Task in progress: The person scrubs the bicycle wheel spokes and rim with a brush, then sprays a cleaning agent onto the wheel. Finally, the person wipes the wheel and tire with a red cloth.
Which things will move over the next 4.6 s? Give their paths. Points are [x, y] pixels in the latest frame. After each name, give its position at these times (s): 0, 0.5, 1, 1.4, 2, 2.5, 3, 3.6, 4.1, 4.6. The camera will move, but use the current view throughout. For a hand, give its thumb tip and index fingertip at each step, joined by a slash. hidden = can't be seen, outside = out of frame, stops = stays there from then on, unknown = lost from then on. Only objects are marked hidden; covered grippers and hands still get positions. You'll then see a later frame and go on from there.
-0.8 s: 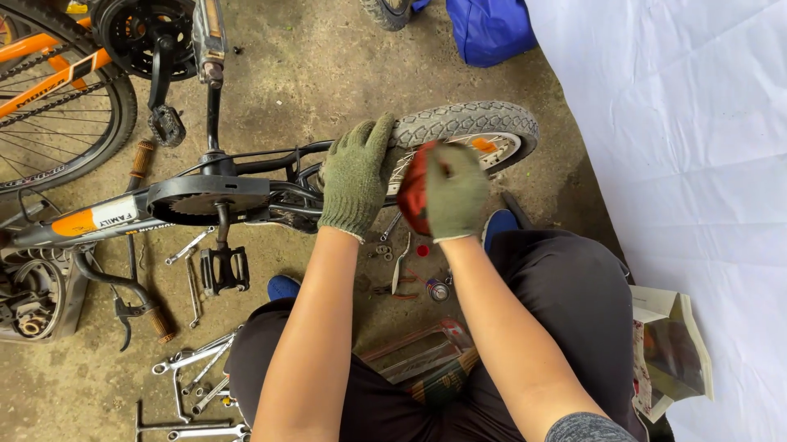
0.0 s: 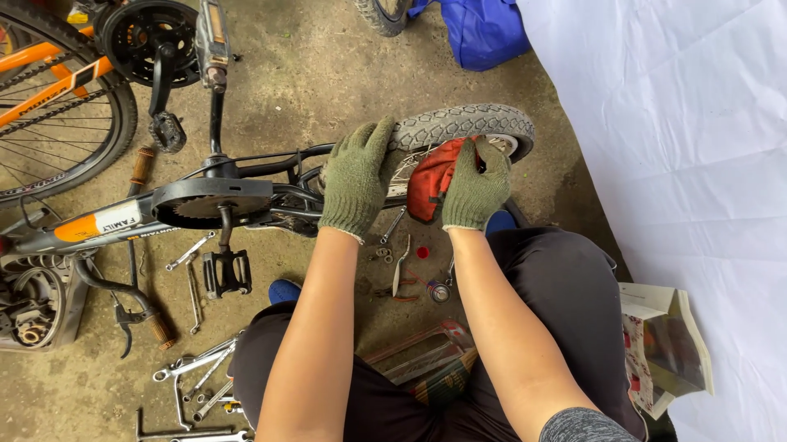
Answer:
red cloth: [433, 179] [425, 186] [406, 191] [442, 180] [410, 190] [441, 178] [421, 189] [415, 187] [462, 175] [401, 194]
right hand: [468, 141]/[479, 143] [447, 146]/[456, 142] [420, 146]/[427, 146] [478, 141]/[484, 140] [434, 146]/[447, 144] [477, 136]/[481, 135] [457, 145]/[450, 145] [436, 147]/[445, 144] [503, 143]/[509, 140] [421, 147]/[433, 150]

